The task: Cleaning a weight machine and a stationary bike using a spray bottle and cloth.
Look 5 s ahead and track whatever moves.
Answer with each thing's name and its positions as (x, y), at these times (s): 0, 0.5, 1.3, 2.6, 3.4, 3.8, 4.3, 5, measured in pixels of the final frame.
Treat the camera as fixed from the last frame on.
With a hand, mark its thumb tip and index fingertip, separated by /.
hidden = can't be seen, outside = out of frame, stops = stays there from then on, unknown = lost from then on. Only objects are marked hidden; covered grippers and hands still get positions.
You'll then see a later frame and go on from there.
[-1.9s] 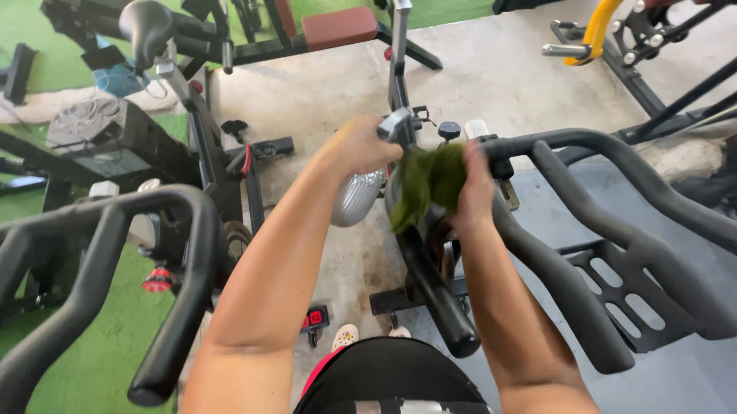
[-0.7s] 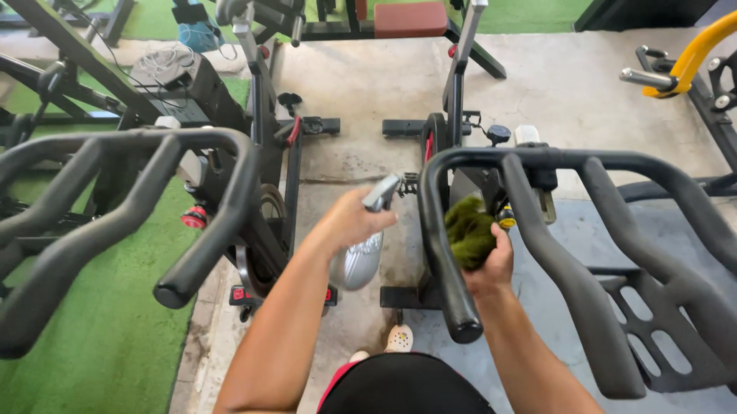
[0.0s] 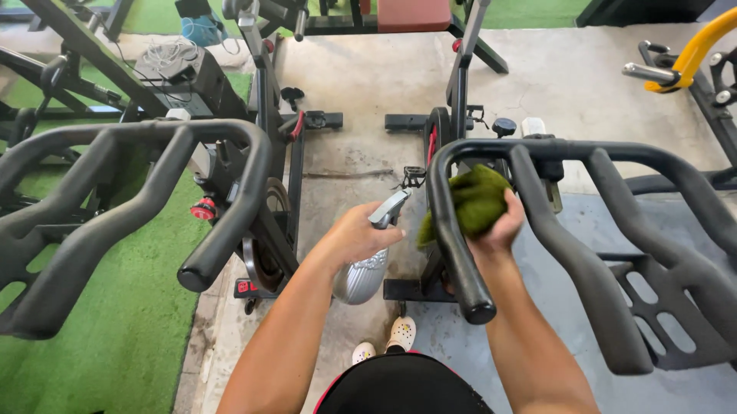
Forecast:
silver spray bottle: (367, 258) (364, 271) (411, 282) (464, 145) (456, 170) (460, 172) (471, 170) (464, 170)
olive green cloth: (472, 202) (434, 235) (595, 270) (500, 107) (500, 105) (499, 127) (530, 118) (493, 122)
left hand: (402, 234)/(393, 226) (399, 251)/(394, 238) (461, 272)/(469, 239) (523, 107)/(498, 105) (488, 144)/(470, 137) (488, 142)/(476, 134) (494, 165)/(478, 155) (489, 167)/(476, 156)
right hand: (509, 188)/(478, 167) (482, 209)/(446, 199) (565, 300)/(578, 274) (487, 150)/(467, 106) (509, 123)/(503, 107) (528, 141)/(505, 138) (547, 109)/(538, 107) (505, 136)/(484, 126)

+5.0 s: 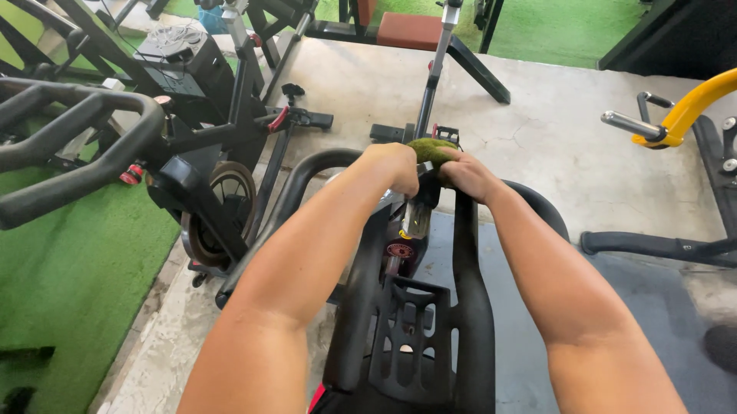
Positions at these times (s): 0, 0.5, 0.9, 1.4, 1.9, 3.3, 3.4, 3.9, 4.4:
silver spray bottle: (385, 193) (361, 197) (325, 238) (302, 291) (312, 333) (289, 339) (286, 341) (268, 345) (279, 331)
olive green cloth: (432, 151) (431, 163) (409, 177) (390, 203) (370, 177) (334, 257) (339, 227) (325, 278) outside
left hand: (407, 196)/(402, 182) (392, 190)/(379, 178) (358, 208)/(348, 192) (333, 252)/(324, 227) (336, 297)/(336, 274) (311, 312)/(318, 290) (308, 314)/(311, 288) (292, 319)/(299, 294) (306, 303)/(312, 286)
right hand: (440, 167)/(423, 153) (437, 200)/(423, 190) (361, 173)/(367, 153) (376, 204)/(384, 174) (358, 206)/(358, 157) (320, 288)/(328, 247) (334, 258)/(341, 206) (315, 273)/(334, 266) outside

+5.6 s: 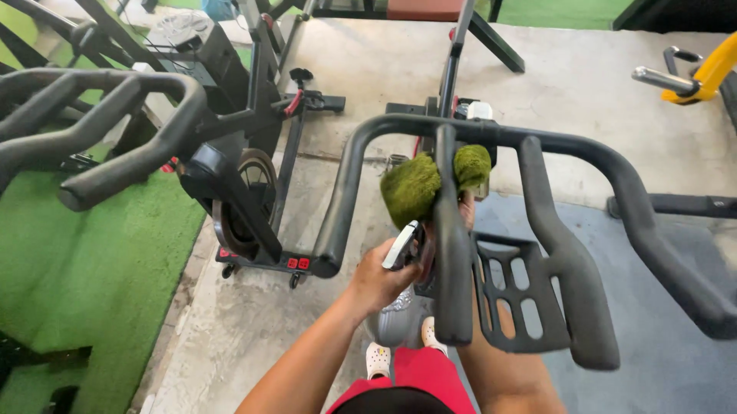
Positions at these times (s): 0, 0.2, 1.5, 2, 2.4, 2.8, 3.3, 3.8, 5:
silver spray bottle: (396, 299) (381, 326) (444, 211) (453, 193) (459, 181) (441, 170) (450, 182) (466, 194) (529, 208)
olive green cloth: (428, 184) (440, 216) (526, 179) (495, 160) (525, 169) (516, 97) (492, 142) (554, 201) (569, 159)
left hand: (417, 270)/(413, 252) (409, 297)/(411, 280) (506, 188)/(503, 155) (494, 171)/(480, 156) (496, 152)/(478, 140) (473, 147)/(458, 140) (474, 158)/(463, 154) (491, 171)/(483, 168) (603, 162)/(579, 124)
right hand: (460, 184)/(451, 170) (437, 230)/(435, 214) (522, 204)/(524, 174) (500, 142)/(509, 143) (535, 174)/(532, 171) (532, 80)/(541, 61) (504, 146)/(484, 139) (585, 191)/(560, 191) (577, 177)/(582, 136)

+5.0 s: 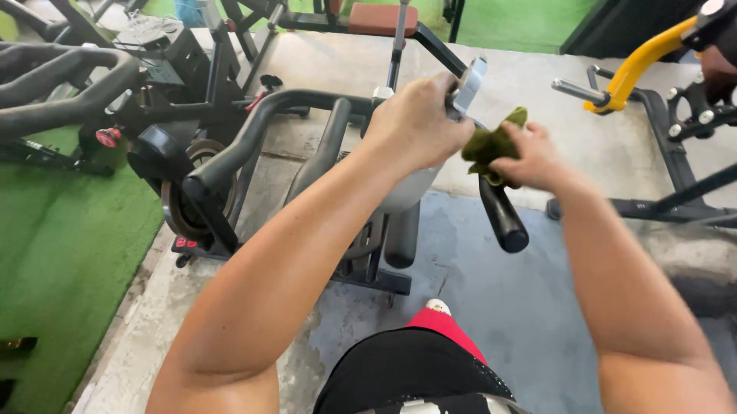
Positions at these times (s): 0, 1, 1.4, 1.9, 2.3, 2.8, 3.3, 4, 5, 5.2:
silver spray bottle: (419, 164) (457, 200) (463, 227) (475, 273) (494, 370) (490, 364) (506, 301) (505, 267) (520, 302) (522, 304)
olive green cloth: (493, 147) (412, 137) (441, 142) (465, 192) (497, 253) (413, 307) (436, 290) (394, 169) (442, 261) (447, 227)
left hand: (467, 122)/(457, 94) (471, 153)/(439, 138) (466, 182)/(432, 171) (464, 235)/(435, 236) (474, 332)/(445, 333) (470, 332)/(438, 335) (483, 271)/(449, 284) (479, 239)/(456, 254) (496, 271)/(469, 279) (505, 271)/(472, 274)
right hand: (499, 164)/(505, 127) (407, 131)/(395, 135) (455, 115)/(434, 122) (463, 170)/(441, 183) (502, 209)/(477, 231) (422, 293)/(403, 286) (439, 261)/(425, 281) (400, 159)/(383, 167) (462, 247)/(446, 258) (473, 219)/(457, 230)

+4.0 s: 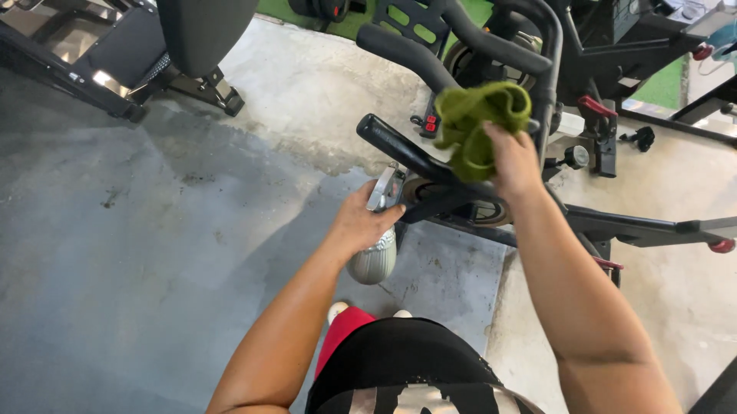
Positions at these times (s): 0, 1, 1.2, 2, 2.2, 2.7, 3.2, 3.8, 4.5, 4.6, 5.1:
silver spray bottle: (374, 237) (340, 245) (337, 244) (322, 220) (340, 202) (379, 173) (385, 177) (396, 175) (330, 153) (322, 149) (338, 145)
olive green cloth: (480, 124) (387, 179) (424, 202) (409, 198) (463, 179) (392, 111) (404, 126) (435, 156) (352, 101) (323, 86) (347, 80)
left hand: (402, 209)/(392, 190) (369, 222)/(368, 202) (368, 228)/(372, 206) (348, 205)/(359, 183) (363, 179)/(372, 151) (390, 147)/(379, 117) (399, 146)/(385, 121) (412, 143)/(404, 122) (325, 115)/(314, 88) (314, 113)/(306, 87) (340, 108)/(331, 83)
right hand: (489, 125)/(483, 115) (402, 212)/(388, 179) (434, 239)/(420, 211) (414, 222)/(413, 189) (469, 170)/(470, 155) (376, 137)/(404, 84) (388, 135)/(375, 116) (460, 168)/(458, 145) (356, 110)/(338, 93) (331, 99)/(309, 80) (340, 130)/(332, 118)

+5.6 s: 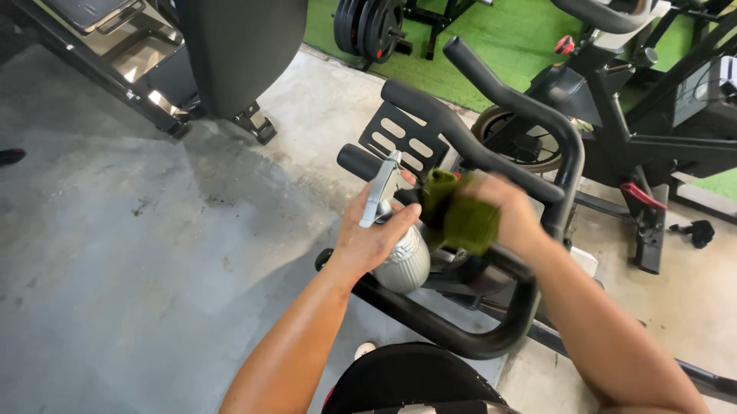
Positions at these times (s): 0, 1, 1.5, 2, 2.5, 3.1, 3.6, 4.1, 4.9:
silver spray bottle: (396, 239) (441, 260) (441, 267) (456, 267) (479, 257) (479, 279) (463, 335) (486, 376) (497, 389)
olive green cloth: (458, 212) (542, 207) (581, 276) (561, 223) (566, 191) (509, 207) (513, 244) (644, 274) (515, 293)
left hand: (416, 212)/(409, 181) (470, 241)/(468, 208) (475, 251)/(478, 218) (490, 256)/(495, 223) (504, 239)/(500, 208) (489, 249)/(476, 222) (473, 307)/(462, 276) (507, 355)/(502, 323) (515, 365)/(503, 339)
right hand: (465, 221)/(460, 195) (563, 240)/(549, 208) (587, 293)/(582, 276) (539, 245)/(546, 229) (563, 177)/(565, 173) (485, 224)/(466, 201) (525, 238)/(510, 227) (682, 287)/(653, 247) (533, 263)/(529, 278)

